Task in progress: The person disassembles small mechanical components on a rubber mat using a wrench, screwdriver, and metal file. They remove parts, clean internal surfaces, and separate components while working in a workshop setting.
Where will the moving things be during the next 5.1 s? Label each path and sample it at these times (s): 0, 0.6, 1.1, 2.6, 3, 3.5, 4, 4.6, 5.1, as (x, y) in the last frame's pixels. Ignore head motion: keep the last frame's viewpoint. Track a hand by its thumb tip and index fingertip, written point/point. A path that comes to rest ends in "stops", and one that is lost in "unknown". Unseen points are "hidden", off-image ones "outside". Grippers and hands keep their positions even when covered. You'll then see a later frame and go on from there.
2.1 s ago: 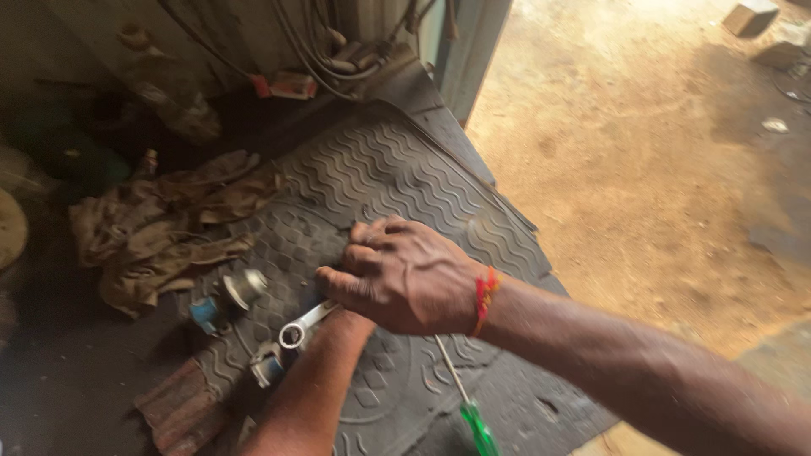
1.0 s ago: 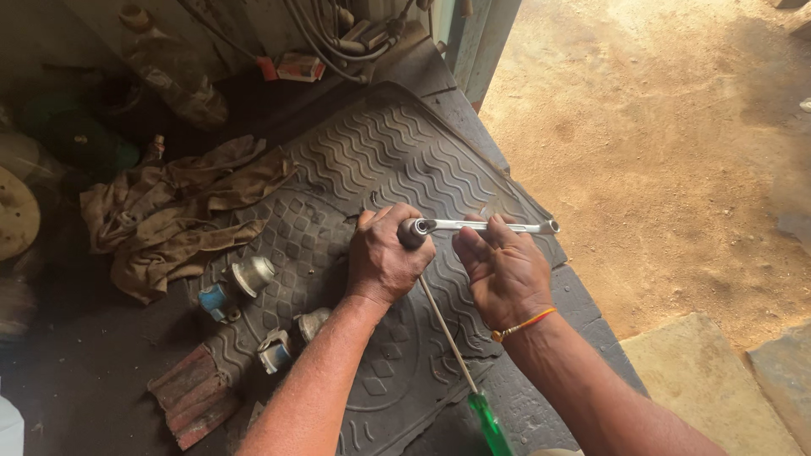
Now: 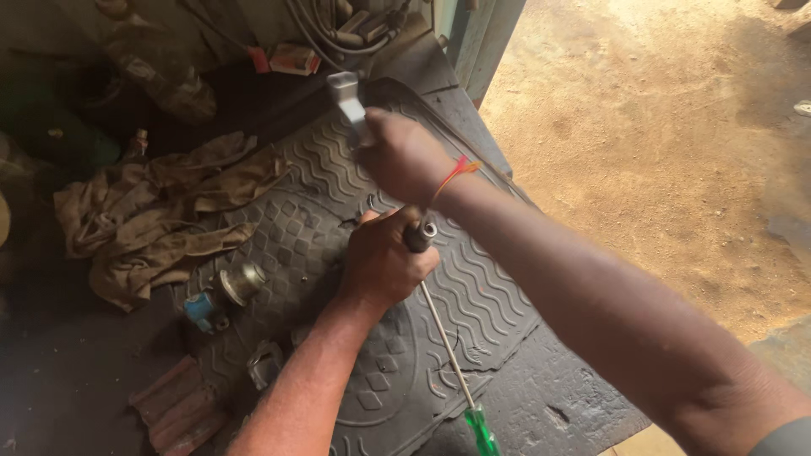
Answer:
silver ring wrench: (356, 119) (456, 331) (480, 231) (474, 211) (312, 156) (473, 238) (503, 229) (483, 326) (483, 326)
metal pump body with flange: (405, 244) (400, 237) (398, 237) (404, 238) (409, 234) (415, 228) hidden hidden hidden
bell-shaped metal cap: (417, 236) (410, 227) (409, 227) (415, 230) (420, 225) (426, 220) (434, 220) (441, 227) (443, 228)
short metal bolt: (430, 229) (423, 225) (418, 219) (424, 221) (430, 218) (440, 213) (446, 215) hidden hidden
left hand: (426, 245)/(417, 239) (428, 237)/(416, 227) (424, 232)/(414, 223) (429, 240)/(417, 230) (429, 233)/(420, 213) (437, 231)/(427, 221) (437, 237)/(429, 226) stops
right hand: (351, 146)/(351, 133) (418, 328)/(406, 301) (504, 229)/(475, 235) (502, 209)/(482, 217) (340, 198)/(349, 183) (513, 283)/(490, 262) (504, 254)/(489, 244) (456, 203)/(460, 226) (450, 223)/(464, 227)

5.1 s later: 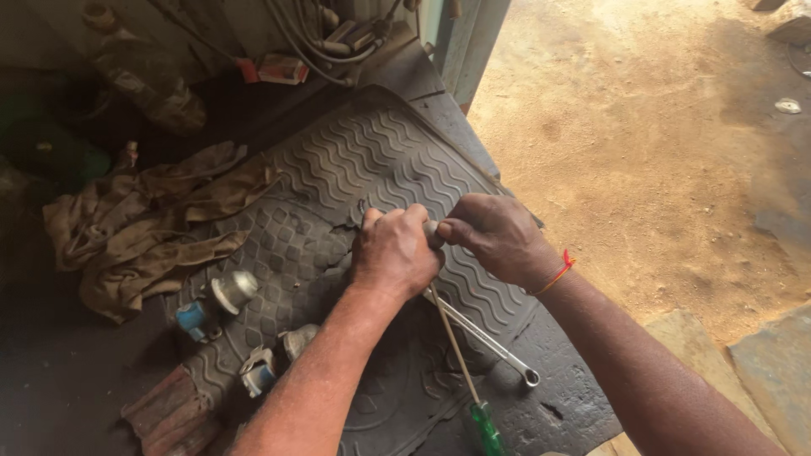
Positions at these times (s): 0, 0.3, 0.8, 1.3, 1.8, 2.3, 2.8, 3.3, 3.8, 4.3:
left hand: (432, 242)/(419, 230) (437, 268)/(422, 227) (431, 261)/(435, 208) (421, 260)/(415, 212) (426, 262)/(420, 221) (422, 264)/(417, 221) (421, 262)/(417, 222) (423, 263)/(417, 224) (421, 262)/(417, 221) (416, 274)/(414, 231)
right hand: (438, 228)/(452, 232) (436, 229)/(452, 230) (450, 224)/(465, 237) (455, 222)/(469, 233) (451, 228)/(461, 219) (457, 230)/(466, 232) (449, 226)/(462, 213) (460, 226)/(470, 219) (456, 234)/(461, 223) (445, 231)/(456, 223)

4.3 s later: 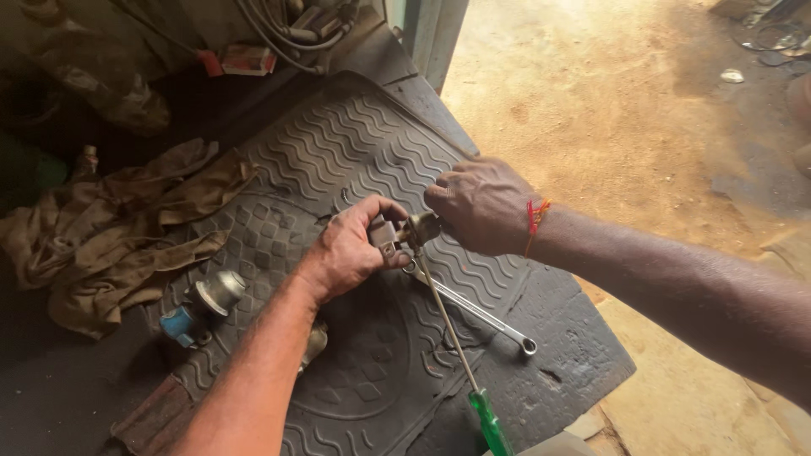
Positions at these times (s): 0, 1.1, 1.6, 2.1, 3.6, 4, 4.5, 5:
right hand: (437, 219)/(446, 210) (444, 204)/(446, 231) (452, 201)/(451, 227) (449, 199)/(449, 221) (444, 202)/(449, 230) (443, 198)/(443, 219) (443, 201)/(448, 226) (438, 207)/(444, 225)

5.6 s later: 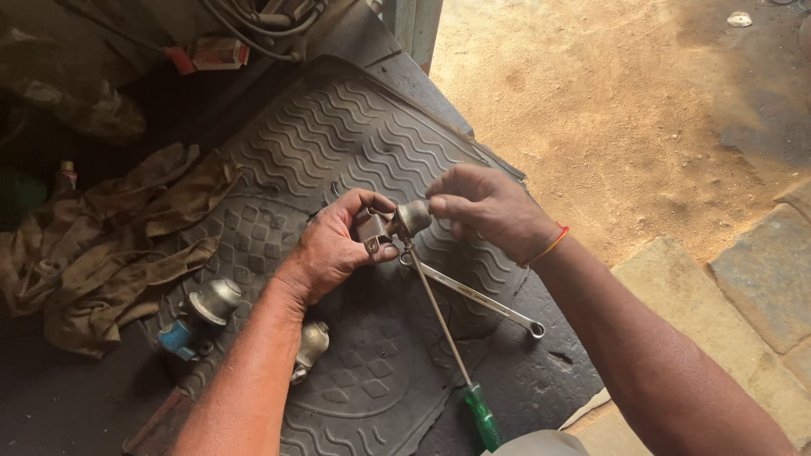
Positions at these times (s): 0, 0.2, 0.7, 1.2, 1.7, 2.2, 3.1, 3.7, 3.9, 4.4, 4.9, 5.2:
left hand: (397, 257)/(394, 212) (399, 258)/(394, 214) (393, 258)/(389, 214) (391, 257)/(388, 214) (394, 258)/(390, 214) (395, 259)/(390, 215) (395, 258)/(391, 212) (398, 257)/(395, 211) (379, 252)/(379, 196) (377, 247)/(370, 213) (401, 243)/(386, 221) (396, 241)/(387, 221)
right hand: (432, 200)/(432, 209) (425, 201)/(433, 224) (427, 206)/(428, 210) (428, 205)/(425, 205) (428, 198)/(430, 216) (423, 200)/(432, 219) (427, 207)/(428, 209) (427, 195)/(437, 219) (432, 193)/(436, 220) (437, 201)/(439, 217) (439, 204)/(449, 228) (435, 202)/(444, 224)

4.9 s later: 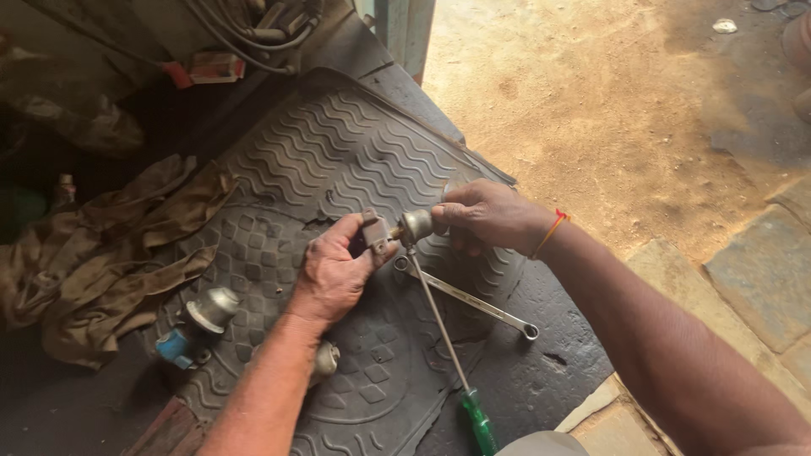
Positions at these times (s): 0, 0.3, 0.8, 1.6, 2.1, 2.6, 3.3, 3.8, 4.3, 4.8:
silver ring wrench: (466, 298) (466, 298) (466, 298) (466, 298) (466, 298) (466, 298) (466, 298) (500, 317) (455, 267) (465, 259)
metal pump body with flange: (379, 233) (376, 233) (378, 234) (378, 233) (378, 235) (376, 237) (368, 238) (372, 244) (370, 252) (344, 260)
bell-shaped metal cap: (417, 224) (416, 222) (416, 218) (413, 218) (419, 220) (413, 227) (410, 231) (411, 255) (400, 273) (404, 240)
left hand: (395, 249)/(381, 228) (391, 248)/(382, 227) (390, 249)/(383, 228) (390, 250)/(383, 228) (390, 249)/(377, 223) (389, 248)/(375, 225) (383, 249)/(368, 232) (387, 252)/(366, 228) (382, 255)/(367, 233) (354, 270)/(341, 250)
right hand: (432, 210)/(443, 234) (429, 209)/(439, 230) (446, 227)/(445, 212) (439, 227)/(444, 219) (439, 232)/(436, 227) (438, 236)/(443, 229) (464, 246)/(478, 224) (528, 353)/(534, 346) (478, 302)/(472, 280) (484, 301)/(479, 275)

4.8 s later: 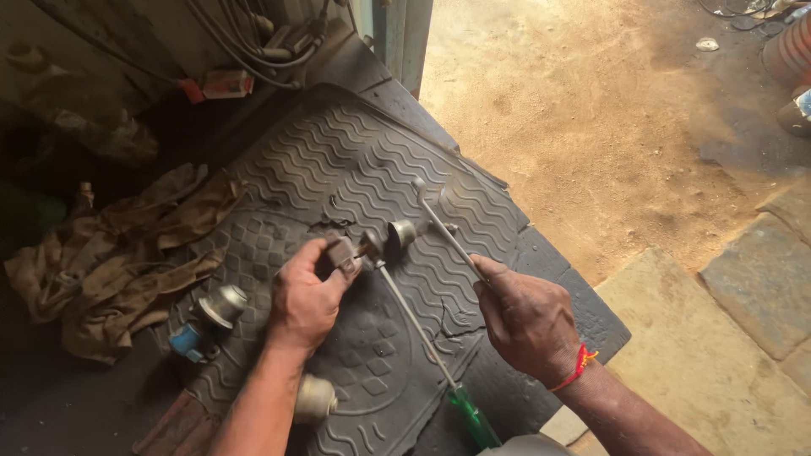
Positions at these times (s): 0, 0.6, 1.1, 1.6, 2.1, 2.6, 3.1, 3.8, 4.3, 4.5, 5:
silver ring wrench: (460, 250) (498, 269) (499, 269) (496, 270) (498, 263) (492, 267) (499, 265) (501, 263) (489, 278) (481, 286) (477, 297)
metal pump body with flange: (348, 255) (344, 253) (360, 243) (360, 243) (360, 243) (360, 243) (360, 243) (360, 243) (345, 251) (315, 274) (344, 261)
bell-shaped metal cap: (402, 233) (402, 233) (417, 191) (436, 182) (413, 171) (416, 161) (403, 161) (377, 180) stops
left hand: (358, 264)/(346, 247) (351, 263)/(320, 197) (404, 219)/(407, 170) (435, 206)/(435, 164) (404, 190)/(406, 135) (413, 180)/(425, 146) (403, 173)/(404, 142) (373, 178)/(356, 136) (339, 249)/(335, 240) (313, 292)/(325, 261) (343, 278)/(347, 254)
right hand: (478, 289)/(474, 266) (521, 310)/(515, 288) (519, 305)/(515, 285) (516, 304)/(514, 284) (523, 302)/(520, 283) (516, 307)/(513, 286) (518, 302)/(516, 283) (524, 302)/(524, 281) (513, 333)/(513, 301) (508, 338)/(504, 301) (498, 340)/(499, 308)

